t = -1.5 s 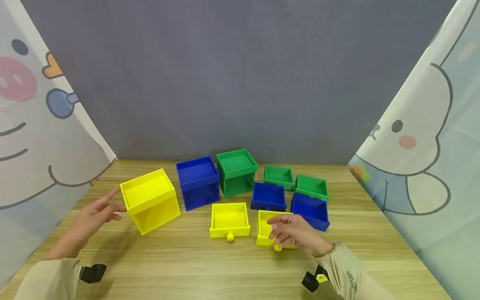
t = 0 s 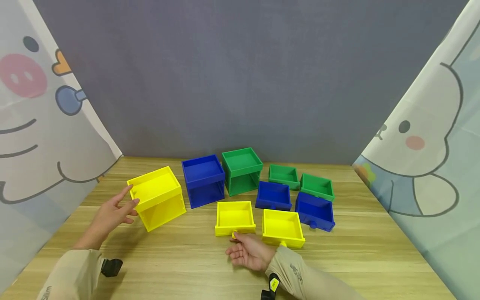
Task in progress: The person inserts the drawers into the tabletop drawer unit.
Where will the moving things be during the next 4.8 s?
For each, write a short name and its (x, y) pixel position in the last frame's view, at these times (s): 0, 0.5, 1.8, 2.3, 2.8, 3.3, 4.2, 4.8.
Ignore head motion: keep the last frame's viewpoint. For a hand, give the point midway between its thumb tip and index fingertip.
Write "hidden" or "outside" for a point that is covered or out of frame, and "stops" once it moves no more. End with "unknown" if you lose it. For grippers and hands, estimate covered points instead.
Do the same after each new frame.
yellow drawer with knob: (235, 218) (236, 219) (205, 223) (198, 226) (188, 223) (181, 230) (176, 230) (171, 226)
right hand: (230, 242) (231, 241) (209, 244) (202, 247) (193, 244) (185, 251) (178, 252) (171, 248)

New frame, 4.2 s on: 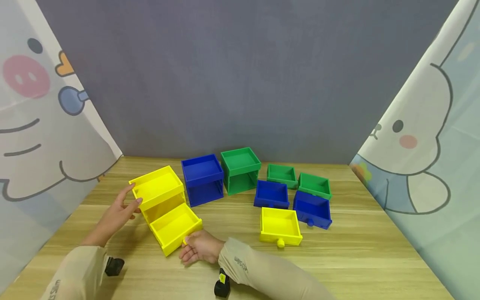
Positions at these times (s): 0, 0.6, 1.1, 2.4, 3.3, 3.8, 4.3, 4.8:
yellow drawer with knob: (175, 227) (171, 224) (171, 225) (172, 220) (171, 219) (170, 218) stops
right hand: (177, 249) (171, 246) (171, 247) (170, 241) (173, 240) (171, 236) (170, 236) (168, 232)

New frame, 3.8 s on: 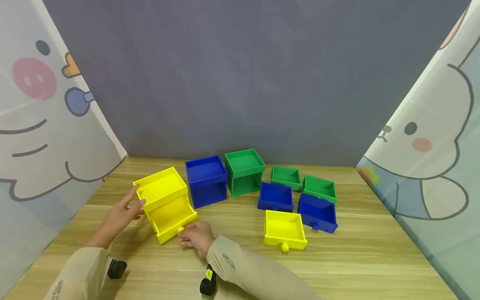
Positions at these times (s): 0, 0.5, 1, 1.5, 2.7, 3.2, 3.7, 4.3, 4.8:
right hand: (174, 238) (173, 238) (171, 234) (169, 230) (167, 226) (215, 268) (264, 268) (283, 259) (284, 254)

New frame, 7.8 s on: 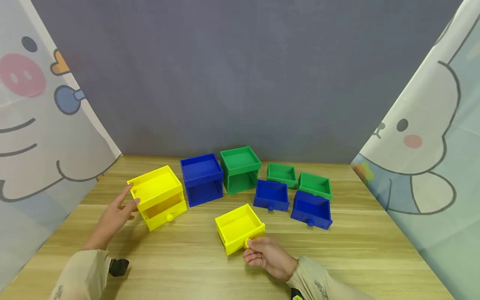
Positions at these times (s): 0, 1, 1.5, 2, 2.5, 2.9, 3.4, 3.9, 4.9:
yellow drawer with knob: (239, 228) (203, 226) (184, 221) (176, 220) (171, 218) (170, 218) (168, 217) (168, 214) (166, 213)
right hand: (244, 253) (204, 250) (185, 244) (176, 244) (169, 242) (167, 243) (166, 240) (165, 237) (161, 230)

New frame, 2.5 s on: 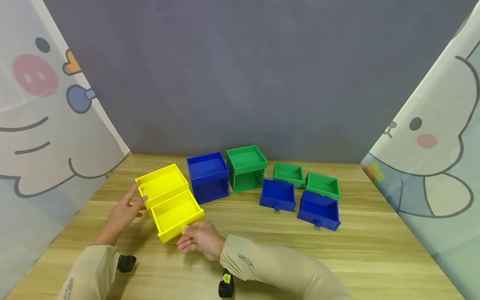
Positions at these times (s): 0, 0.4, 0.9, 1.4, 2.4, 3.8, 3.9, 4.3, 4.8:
yellow drawer with knob: (177, 216) (176, 216) (174, 215) (174, 212) (172, 211) (171, 207) (170, 207) (169, 206) (176, 203)
right hand: (175, 239) (173, 241) (172, 238) (171, 234) (168, 227) (164, 216) (164, 216) (164, 213) (171, 217)

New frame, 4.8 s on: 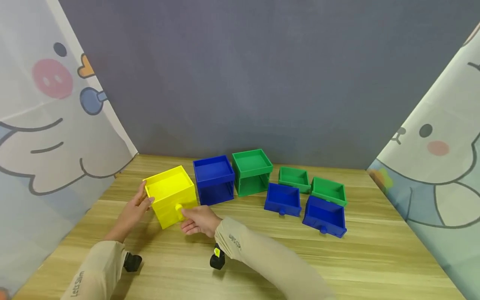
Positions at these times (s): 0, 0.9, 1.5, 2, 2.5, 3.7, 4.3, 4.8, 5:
blue drawer with knob: (283, 200) (283, 200) (283, 200) (283, 200) (282, 199) (282, 199) (281, 199) (276, 201) (273, 201)
left hand: (142, 190) (190, 180) (197, 177) (196, 177) stops
right hand: (176, 218) (258, 224) (274, 219) (280, 219) (280, 218) (279, 216) (278, 217) (273, 220) (271, 223)

